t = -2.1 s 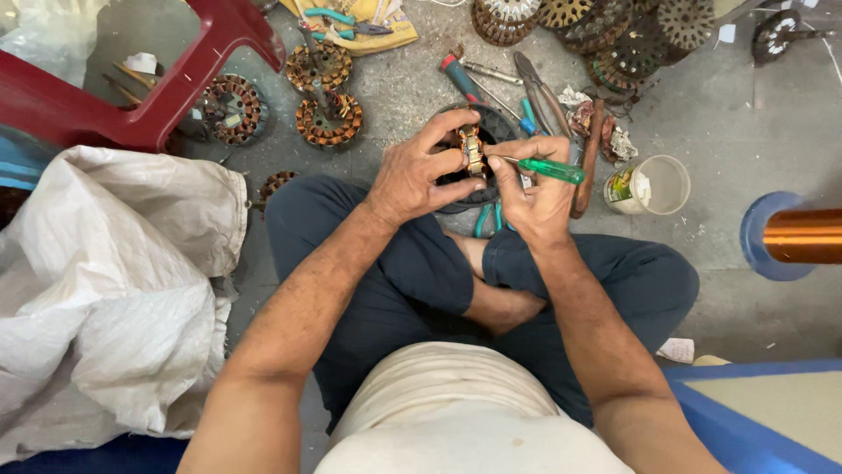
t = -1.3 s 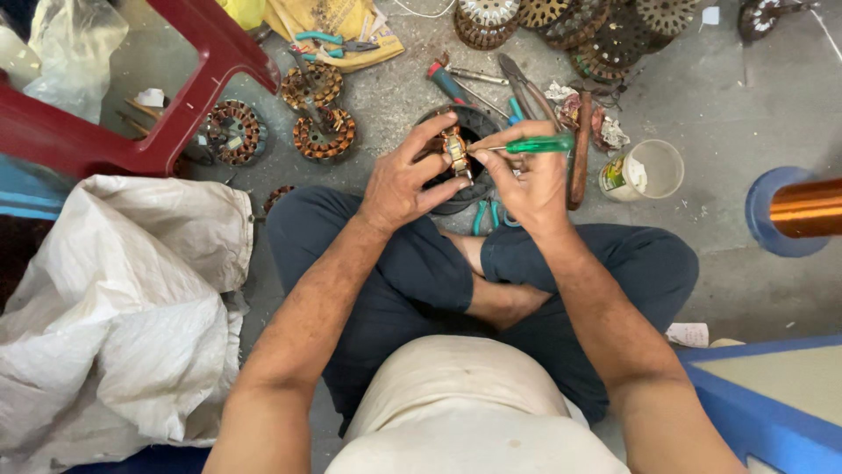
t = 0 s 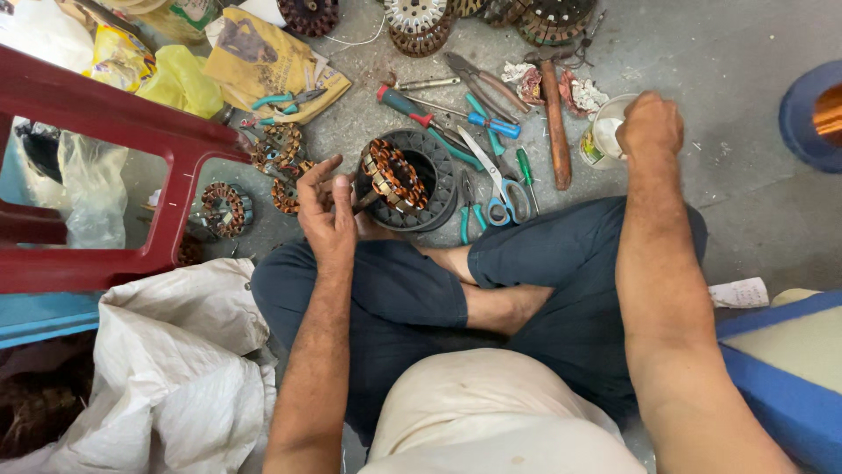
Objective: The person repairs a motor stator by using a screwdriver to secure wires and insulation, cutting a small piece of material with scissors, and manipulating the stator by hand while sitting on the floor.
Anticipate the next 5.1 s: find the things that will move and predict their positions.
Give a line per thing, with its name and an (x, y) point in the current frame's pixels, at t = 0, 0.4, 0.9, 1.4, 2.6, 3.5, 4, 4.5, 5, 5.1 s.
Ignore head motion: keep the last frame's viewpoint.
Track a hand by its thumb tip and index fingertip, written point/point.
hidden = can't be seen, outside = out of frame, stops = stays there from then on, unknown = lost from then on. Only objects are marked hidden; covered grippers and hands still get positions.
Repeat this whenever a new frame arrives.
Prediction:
blue-handled scissors: (496, 183) (496, 183) (496, 183) (483, 167) (431, 286) (421, 296) (406, 300) (457, 205) (415, 210) (415, 210)
small white insulation paper piece: hidden hidden (437, 234) (420, 245) (408, 224) (405, 224) (407, 226) (397, 236) (411, 248) (420, 248)
left hand: (340, 178)/(330, 165) (326, 182)/(313, 170) (433, 246)/(429, 228) (417, 254)/(416, 237) (406, 228)/(406, 210) (401, 230)/(401, 210) (404, 231)/(405, 216) (392, 243)/(392, 223) (404, 257)/(399, 234) (415, 255)/(413, 240)
right hand: (633, 120)/(641, 112) (636, 108)/(641, 102) (448, 234)/(445, 217) (498, 199)/(500, 184) (440, 339)/(446, 259) (452, 343)/(452, 259) (448, 339)/(448, 261) (475, 219)/(479, 162) (454, 212)/(448, 196) (438, 251)/(431, 234)

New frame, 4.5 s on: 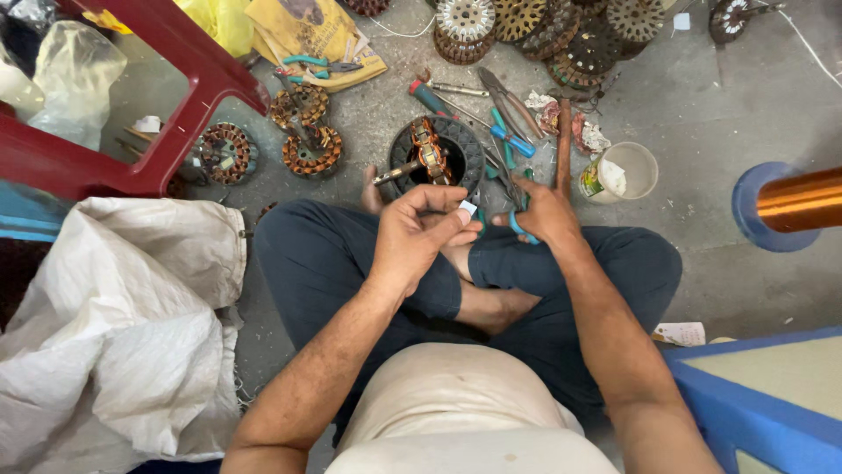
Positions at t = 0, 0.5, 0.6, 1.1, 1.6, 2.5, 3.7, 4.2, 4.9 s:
copper-wound stator with shaft: (429, 153) (429, 153) (429, 153) (429, 153) (429, 153) (429, 153) (429, 153) (445, 164) (448, 163)
blue-handled scissors: (512, 196) (516, 179) stops
small white insulation paper piece: (467, 208) (470, 224) (478, 226) (487, 241) (486, 247) (485, 239) (471, 195) (461, 170) (458, 172)
left hand: (463, 213)/(464, 196) (462, 231)/(461, 209) (473, 231)/(473, 217) (476, 242)/(480, 233) (478, 251)/(479, 241) (479, 244)/(479, 235) (455, 218)/(457, 192) (441, 182)/(436, 132) (441, 180)/(439, 138)
right hand: (500, 221)/(515, 170) (500, 205)/(496, 190) (493, 233)/(491, 215) (498, 242)/(499, 233) (493, 253)/(495, 239) (493, 241)/(497, 231) (476, 204)/(476, 185) (465, 180)/(467, 167) (462, 183)/(465, 176)

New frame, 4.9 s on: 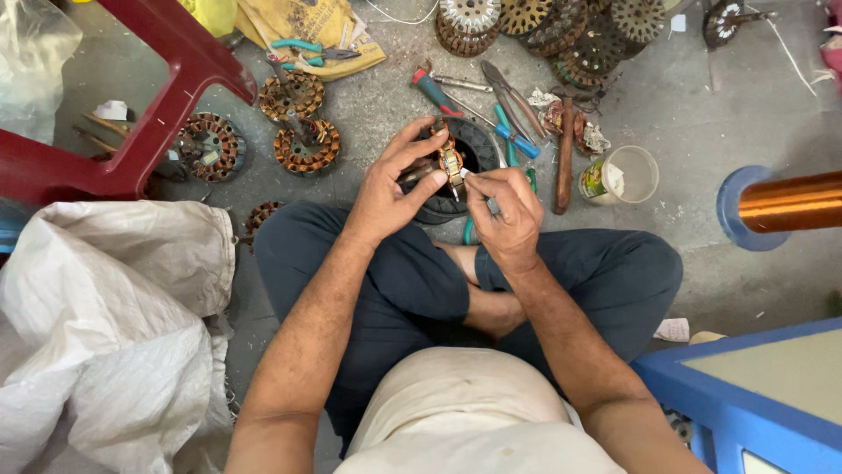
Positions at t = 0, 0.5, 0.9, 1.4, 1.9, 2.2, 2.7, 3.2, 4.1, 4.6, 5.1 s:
green-handled screwdriver: (533, 182) (533, 182) (533, 182) (533, 182) (533, 182) (533, 182) (533, 182) (533, 182) (524, 176) (529, 189) (504, 200)
left hand: (444, 179)/(444, 135) (446, 178)/(444, 138) (447, 177)/(444, 138) (448, 188)/(434, 147) (447, 184)/(438, 161) (443, 178)/(436, 165) (438, 176)/(432, 157) (450, 207)/(421, 101) (441, 195)/(438, 125) (443, 193)/(440, 127) (438, 193)/(441, 132)
right hand: (468, 183)/(473, 177) (470, 183)/(469, 169) (470, 178)/(468, 164) (469, 175)/(464, 161) (470, 168)/(467, 162) (464, 170)/(463, 164) (454, 166)/(462, 159) (526, 198)/(536, 187) (525, 186)/(540, 180) (499, 188)/(513, 177) (465, 190)/(488, 184)

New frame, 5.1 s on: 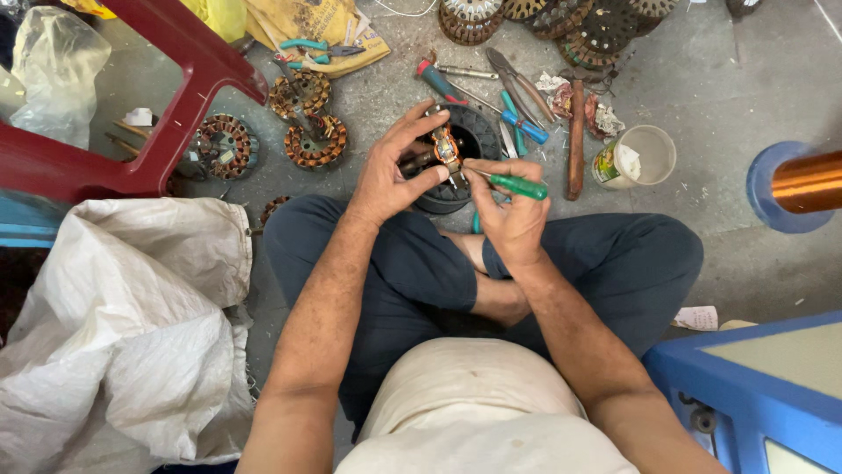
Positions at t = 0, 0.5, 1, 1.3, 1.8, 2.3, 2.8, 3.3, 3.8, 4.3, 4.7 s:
green-handled screwdriver: (508, 183) (522, 167) (520, 192) (516, 197) (521, 186) (488, 163) (500, 147) (494, 148) (543, 165) stops
left hand: (443, 178)/(443, 117) (440, 180)/(439, 120) (443, 180)/(441, 118) (442, 179)/(441, 117) (449, 182)/(432, 127) (453, 186)/(430, 162) (451, 186)/(430, 163) (453, 187)/(430, 167) (425, 141)/(417, 132) (401, 114)/(400, 108) (397, 117)/(395, 114)
right hand: (468, 174)/(490, 167) (475, 170)/(506, 159) (476, 179)/(503, 179) (472, 178)/(498, 179) (477, 167)/(496, 164) (452, 154)/(462, 147) (459, 150)/(477, 133) (458, 150)/(477, 139) (556, 185)/(562, 162) (636, 163)/(643, 157) (633, 158)/(643, 143)

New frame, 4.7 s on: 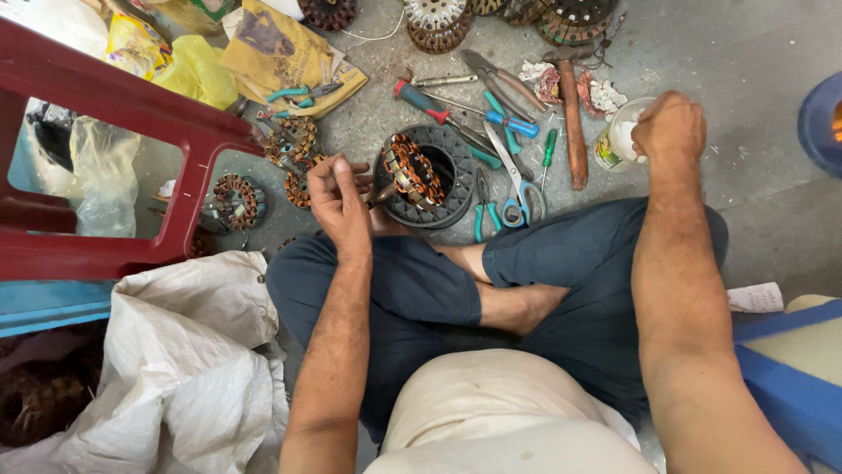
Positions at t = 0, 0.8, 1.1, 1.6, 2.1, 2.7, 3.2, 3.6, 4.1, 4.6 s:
blue-handled scissors: (514, 178) (514, 178) (514, 178) (495, 180) (496, 191) (466, 269) (462, 268) (484, 230) (484, 196) (481, 181)
small white insulation paper piece: hidden (649, 118) (496, 214) (429, 252) (414, 237) (434, 220) (429, 219) (424, 220) (408, 238) (416, 243)
left hand: (342, 165)/(343, 161) (337, 168)/(333, 161) (439, 248)/(429, 228) (430, 256)/(426, 239) (411, 242)/(407, 225) (431, 223)/(428, 209) (427, 223)/(424, 209) (422, 227)/(419, 211) (406, 241)/(404, 225) (412, 248)/(412, 234)
right hand: (639, 138)/(649, 119) (659, 118)/(657, 108) (507, 216)/(505, 193) (494, 217)/(503, 201) (492, 211)/(500, 182) (459, 334)/(465, 257) (455, 328)/(463, 258) (467, 269)/(488, 203) (465, 224)/(484, 172) (478, 217)/(477, 189)

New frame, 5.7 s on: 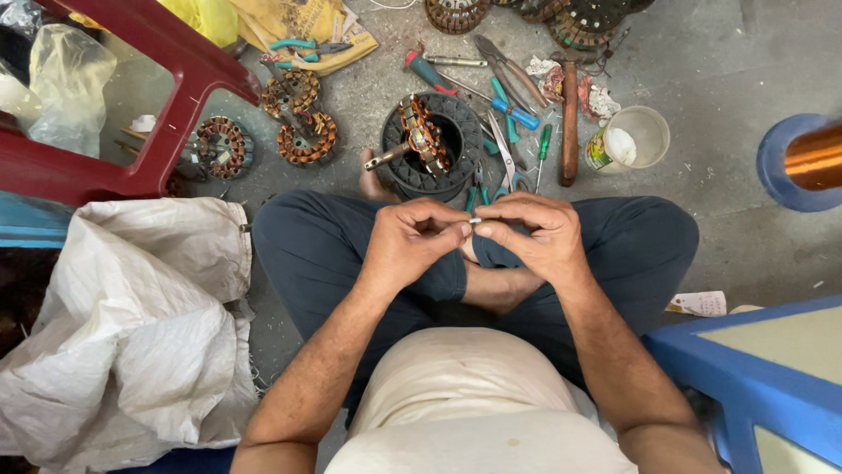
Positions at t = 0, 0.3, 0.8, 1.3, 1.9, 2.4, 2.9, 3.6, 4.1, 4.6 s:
small white insulation paper piece: (474, 221) (475, 225) (474, 228) (477, 224) (471, 232) (470, 231) (461, 204) (439, 146) (432, 147) (430, 149)
left hand: (465, 229)/(467, 219) (467, 233)/(473, 218) (469, 233)/(470, 226) (471, 230)/(474, 222) (465, 236)/(467, 227) (463, 237)/(464, 227) (450, 220)/(452, 204) (423, 164)/(420, 107) (421, 164)/(418, 113) (419, 160)/(420, 117)
right hand: (484, 228)/(484, 210) (484, 231)/(484, 216) (483, 233)/(487, 222) (481, 226)/(482, 204) (487, 235)/(481, 222) (482, 237)/(478, 222) (468, 214)/(462, 196) (444, 157)/(447, 144) (436, 158)/(439, 151) (440, 160)/(436, 148)

